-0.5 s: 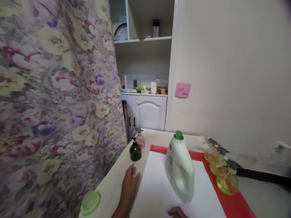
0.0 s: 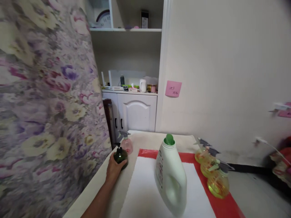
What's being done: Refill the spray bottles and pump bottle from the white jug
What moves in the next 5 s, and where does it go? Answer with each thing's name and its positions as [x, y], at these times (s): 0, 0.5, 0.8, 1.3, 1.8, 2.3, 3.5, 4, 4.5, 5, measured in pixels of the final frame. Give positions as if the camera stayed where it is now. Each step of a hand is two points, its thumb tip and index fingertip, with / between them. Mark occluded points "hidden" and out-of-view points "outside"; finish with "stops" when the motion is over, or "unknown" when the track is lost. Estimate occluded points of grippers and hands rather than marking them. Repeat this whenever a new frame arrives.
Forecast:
dark green round bottle: [121, 159] [135, 185] outside outside outside outside outside stops
black pump head with tube: [118, 147] [130, 170] [155, 205] [167, 213] [161, 207] [166, 211] outside outside outside outside
left hand: [127, 158]/[117, 151] [138, 185]/[126, 170] outside/[146, 201] outside/[160, 201] [157, 213]/[152, 198] outside/[160, 201] outside outside outside outside

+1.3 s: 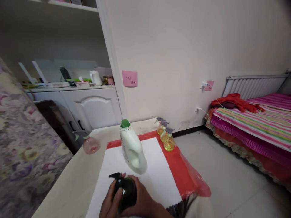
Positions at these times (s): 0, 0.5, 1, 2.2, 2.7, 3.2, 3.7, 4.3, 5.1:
dark green round bottle: [126, 193] [126, 196] [126, 194] [121, 209] stops
black pump head with tube: [118, 178] [117, 179] [117, 178] [116, 187] [112, 189] stops
left hand: [121, 187]/[120, 176] [118, 184]/[116, 178] [121, 184]/[121, 176] [120, 193]/[118, 187] [120, 194]/[117, 190] [120, 193]/[118, 186] [120, 195]/[116, 188] [120, 194]/[116, 185] [118, 196]/[117, 186]
right hand: outside/[128, 177] outside/[125, 179] outside/[126, 179] outside/[122, 188] stops

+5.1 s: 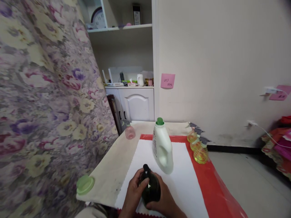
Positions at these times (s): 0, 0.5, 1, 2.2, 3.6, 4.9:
dark green round bottle: [151, 188] [150, 187] [151, 186] [151, 183] [149, 182] [148, 182]
black pump head with tube: [146, 170] [135, 163] [123, 165] [131, 168] stops
white jug with green spout: [162, 147] [162, 147] [162, 147] [162, 147] [168, 147] hidden
left hand: [149, 177]/[148, 169] [140, 166]/[137, 161] [128, 166]/[124, 160] [123, 177]/[128, 165] [124, 177]/[128, 168] [153, 183]/[155, 170]
right hand: [147, 209]/[152, 173] [148, 208]/[153, 173] [148, 203]/[156, 172] [153, 198]/[160, 171] [172, 144]/[174, 157] unknown

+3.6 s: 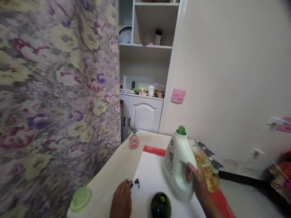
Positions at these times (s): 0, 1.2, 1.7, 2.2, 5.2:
white jug with green spout: [180, 165] hidden hidden [204, 216] hidden
left hand: [126, 194]/[131, 182] [164, 208]/[167, 191] [166, 206]/[168, 195] [167, 204]/[170, 196] [167, 203]/[170, 196]

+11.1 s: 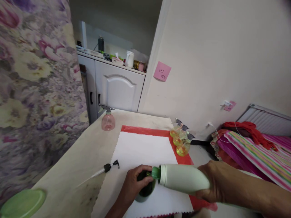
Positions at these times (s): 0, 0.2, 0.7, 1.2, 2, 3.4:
white jug with green spout: [182, 178] [182, 178] [182, 178] [182, 178] [182, 178] [173, 148]
left hand: [151, 178]/[153, 172] [151, 178]/[153, 172] [151, 178]/[153, 172] [151, 178]/[153, 171] [151, 178]/[153, 171] [147, 183]/[151, 173]
right hand: [203, 196]/[202, 194] [203, 195]/[202, 193] [203, 195]/[202, 193] [203, 194]/[201, 192] [203, 191]/[202, 192] [184, 143]/[188, 155]

